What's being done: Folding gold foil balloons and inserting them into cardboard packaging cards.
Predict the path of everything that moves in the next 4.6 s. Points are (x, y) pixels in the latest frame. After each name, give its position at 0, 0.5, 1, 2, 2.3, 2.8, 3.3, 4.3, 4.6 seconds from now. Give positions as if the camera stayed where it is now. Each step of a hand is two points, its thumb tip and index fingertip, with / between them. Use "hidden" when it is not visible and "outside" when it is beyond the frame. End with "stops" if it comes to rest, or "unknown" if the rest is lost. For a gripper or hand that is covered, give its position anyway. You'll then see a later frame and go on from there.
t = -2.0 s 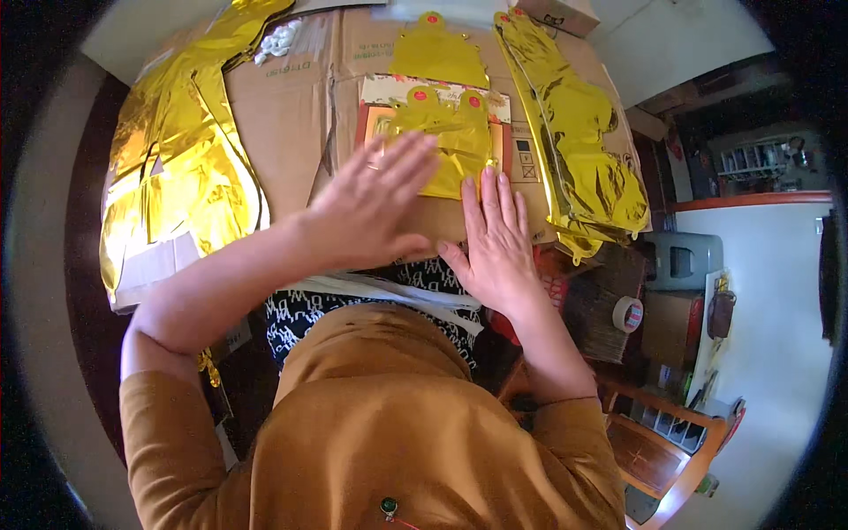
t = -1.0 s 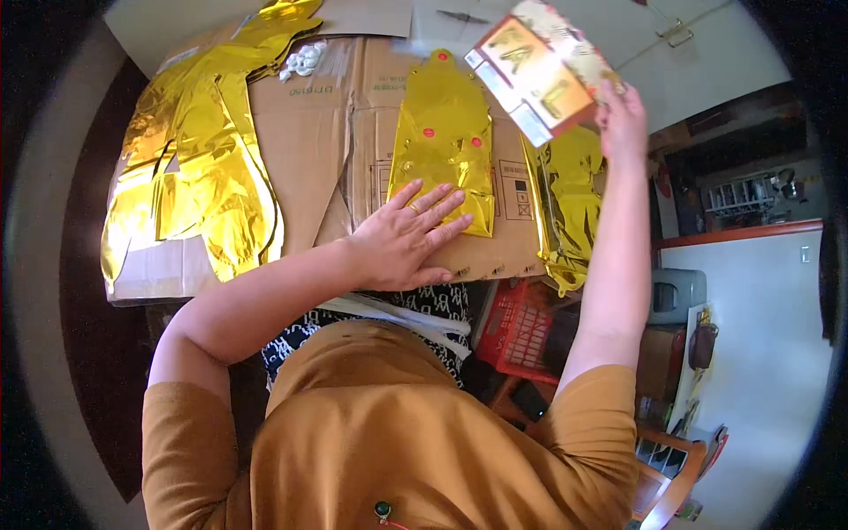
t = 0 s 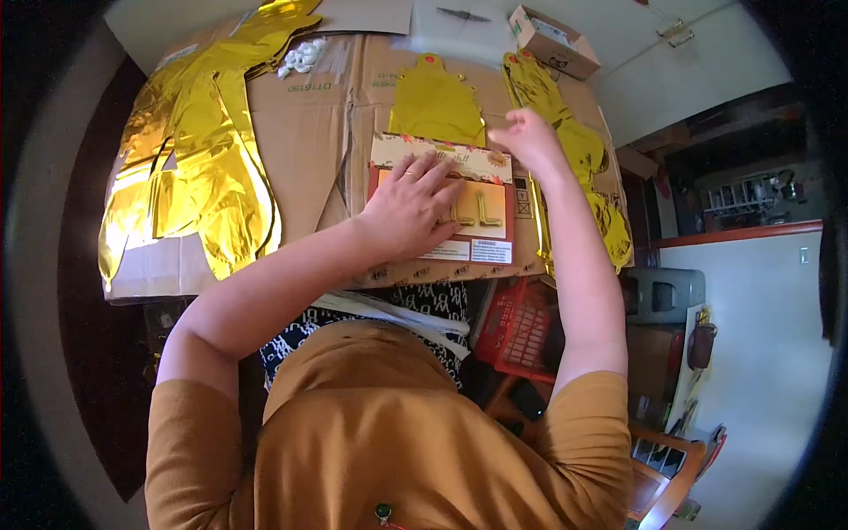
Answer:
FALL printed packaging card: (444, 196) (444, 196) (444, 196) (444, 196) (444, 196) (444, 196) (444, 196) (467, 275) (618, 274)
gold foil letter balloon: (437, 106) (430, 105) (438, 104) (446, 211) (442, 212) (442, 212) (440, 215) (447, 214) (446, 217)
left hand: (453, 224)/(459, 181) (453, 234)/(457, 189) (450, 233)/(454, 188) (436, 216)/(435, 153) (433, 214)/(432, 155) (436, 216)/(430, 167) (438, 221)/(428, 169) (437, 205)/(433, 171) (429, 215)/(436, 171)
right hand: (489, 131)/(505, 117) (457, 115)/(473, 118) (468, 136)/(465, 128) (497, 182)/(477, 164) (455, 180)/(464, 142) (456, 192)/(469, 143) (444, 216)/(463, 160) (548, 298)/(541, 284) (689, 293)/(706, 276)

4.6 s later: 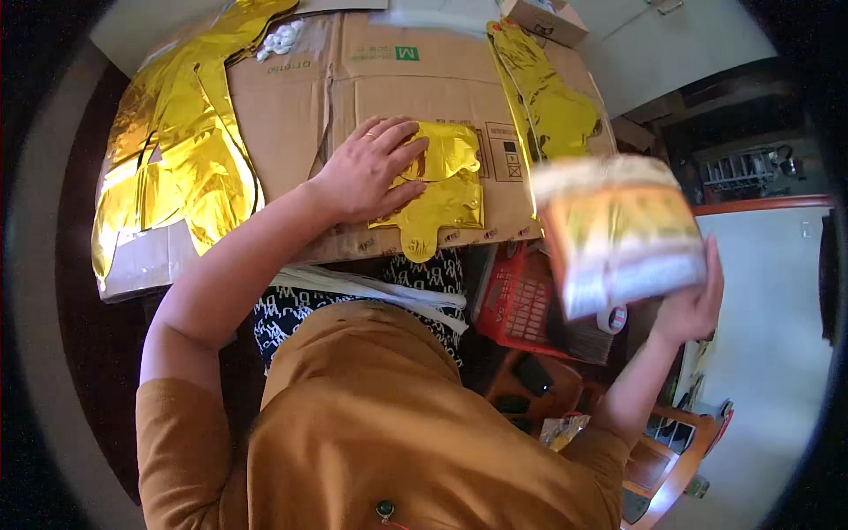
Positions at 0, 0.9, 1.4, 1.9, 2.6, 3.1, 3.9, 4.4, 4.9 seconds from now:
FALL printed packaging card: (619, 235) (437, 72) (437, 72) (437, 72) (448, 70) (431, 180) (408, 222) (434, 215) (427, 188)
gold foil letter balloon: (435, 182) (436, 185) (430, 187) (432, 184) (535, 79) (623, 122) (418, 147) (424, 197) (513, 110)
left hand: (419, 184)/(424, 138) (418, 189)/(428, 141) (401, 111)/(397, 88) (411, 125)/(418, 124) (425, 111)/(427, 58) (425, 265)/(440, 230) (374, 239)/(371, 237) (373, 292)/(379, 269) (367, 223)/(373, 198)
right hand: (694, 257)/(711, 240) (458, 135)/(455, 122) (469, 145)/(472, 142) (488, 153)/(484, 150) (596, 100)/(605, 115) (659, 165)/(651, 155) (482, 181)/(476, 159) (461, 247)/(459, 223) (578, 153)/(570, 124)

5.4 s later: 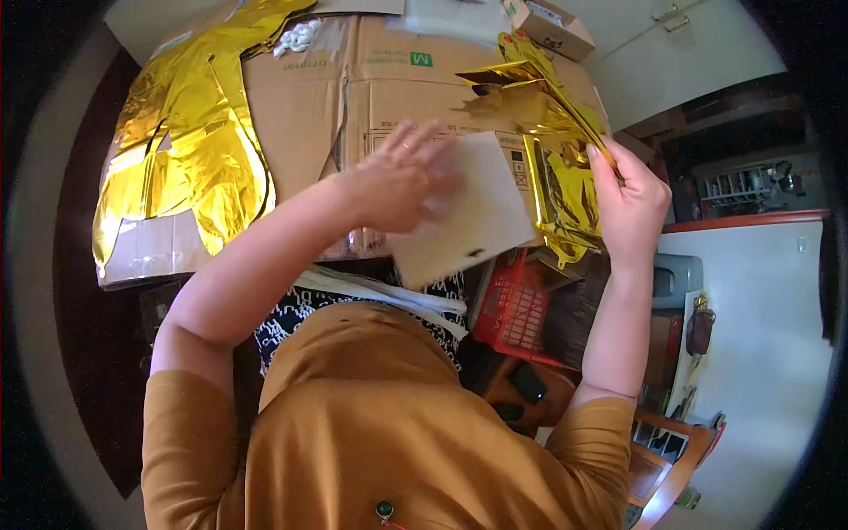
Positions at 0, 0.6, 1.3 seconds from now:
FALL printed packaging card: (457, 209) (431, 176) (421, 176)
gold foil letter balloon: (543, 95) (525, 91) (535, 99)
left hand: (423, 202)/(455, 163) (438, 240)/(422, 209) (372, 166)/(369, 121)
right hand: (597, 152)/(598, 133) (582, 139)/(583, 122) (586, 147)/(588, 135)

